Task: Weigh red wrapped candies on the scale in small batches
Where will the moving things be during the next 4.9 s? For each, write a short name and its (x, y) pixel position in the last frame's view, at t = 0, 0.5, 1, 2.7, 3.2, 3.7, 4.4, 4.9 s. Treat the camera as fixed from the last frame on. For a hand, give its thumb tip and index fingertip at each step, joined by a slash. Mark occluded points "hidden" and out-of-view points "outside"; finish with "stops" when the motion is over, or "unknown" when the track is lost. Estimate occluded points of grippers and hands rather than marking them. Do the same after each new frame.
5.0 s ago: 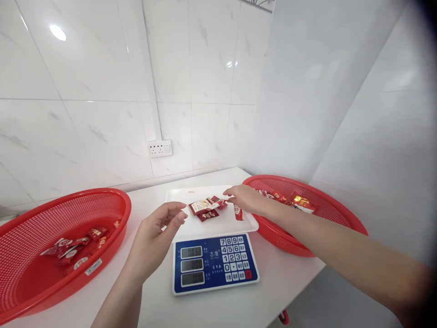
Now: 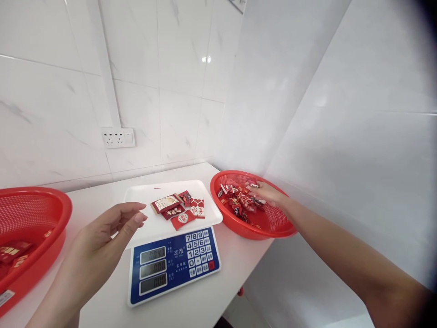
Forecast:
red candy with white label: (255, 197) (197, 193) (174, 214) stops
pinkish red candy packet: (252, 184) (210, 177) (203, 183) hidden hidden hidden hidden hidden
small red and yellow candy: hidden hidden hidden hidden hidden (246, 198) (191, 211) (191, 211)
left hand: (140, 216)/(139, 209) (153, 218)/(157, 212) (137, 212)/(141, 207) unknown
right hand: (245, 186)/(245, 185) (199, 184)/(197, 189) (198, 193)/(194, 188) (257, 204)/(250, 192) (256, 201)/(246, 194) (248, 203)/(245, 202) (225, 223)/(227, 236) (225, 231)/(222, 244)

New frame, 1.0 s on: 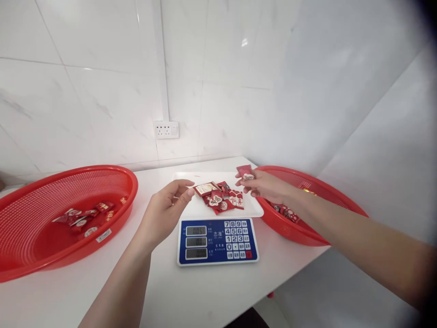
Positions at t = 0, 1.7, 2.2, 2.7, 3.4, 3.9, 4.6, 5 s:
small red and yellow candy: hidden hidden hidden (291, 197) (231, 200) stops
right hand: (239, 182)/(235, 178) (305, 205)/(296, 191) (304, 201)/(291, 192) (294, 202)/(291, 201) (272, 215)/(271, 229) (267, 224)/(261, 237) (266, 226)/(258, 234) (269, 227)/(259, 232)

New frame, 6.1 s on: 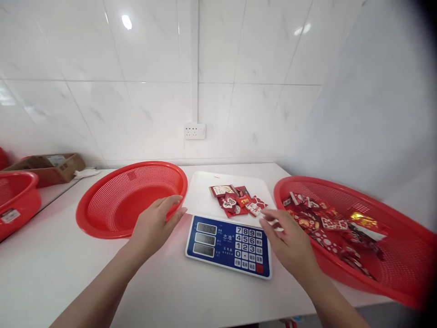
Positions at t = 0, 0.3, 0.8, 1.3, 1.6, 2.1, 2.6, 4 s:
maroon and cream snack packet: (222, 190) (222, 190) (215, 189) (160, 178) (120, 203) stops
red packet with round white emblem: (236, 210) (236, 210) (236, 210) (236, 210) (236, 210) (235, 200) (233, 182) (137, 196)
white packet with red pattern: (256, 206) (256, 206) (256, 206) (256, 206) (256, 206) (256, 206) (256, 206) (237, 190)
small dark red candy: (241, 191) (227, 188) (204, 182) (183, 176) (165, 185) stops
left hand: (183, 209)/(181, 202) (237, 313)/(243, 295) (212, 298)/(228, 284) (205, 297)/(223, 279) (204, 290)/(219, 274) (207, 290)/(224, 278) (207, 276)/(218, 269) (207, 285)/(220, 272)
right hand: (261, 222)/(258, 214) (222, 214)/(219, 193) (225, 192)/(219, 191) (169, 184)/(165, 165) (203, 186)/(204, 166) (230, 205)/(231, 190) (230, 185)/(231, 188) (237, 193)/(238, 191)

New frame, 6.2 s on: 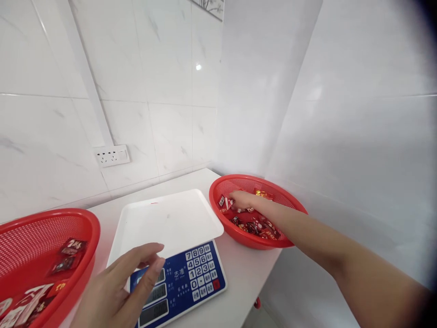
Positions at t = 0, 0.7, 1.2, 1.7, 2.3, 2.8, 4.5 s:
red and white candy packet: (227, 202) (161, 230) (158, 240) (158, 247) (161, 216) stops
right hand: (242, 213)/(235, 207) (152, 244)/(162, 247) (161, 233)/(174, 245) (157, 237)/(176, 241) (223, 190)/(224, 192) unknown

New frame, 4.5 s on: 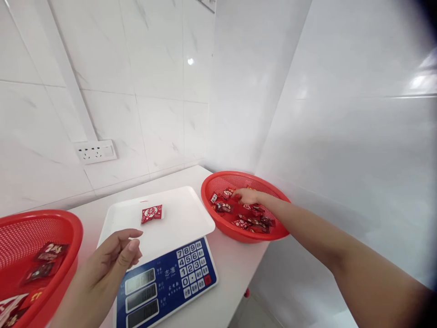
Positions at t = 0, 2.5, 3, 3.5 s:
left hand: (135, 244)/(135, 238) (163, 256)/(157, 240) (152, 262)/(154, 237) (151, 259)/(151, 237)

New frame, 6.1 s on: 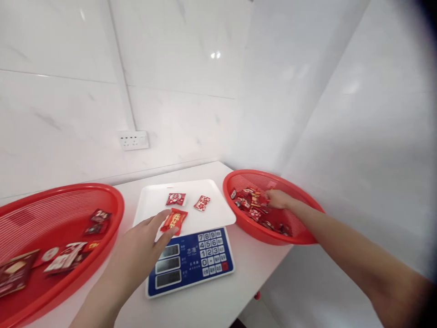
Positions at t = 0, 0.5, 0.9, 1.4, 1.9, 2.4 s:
bright red packet with gold lettering: (174, 221) (166, 226) stops
handful of red wrapped candies: (259, 198) (210, 201) (199, 208) (196, 206) (194, 212) (194, 212)
left hand: (171, 224)/(169, 214) (158, 220)/(155, 209) stops
right hand: (265, 204)/(266, 202) (211, 208)/(214, 202) (200, 203)/(202, 201) (196, 200)/(191, 198) (198, 193)/(191, 191) (201, 193)/(193, 191)

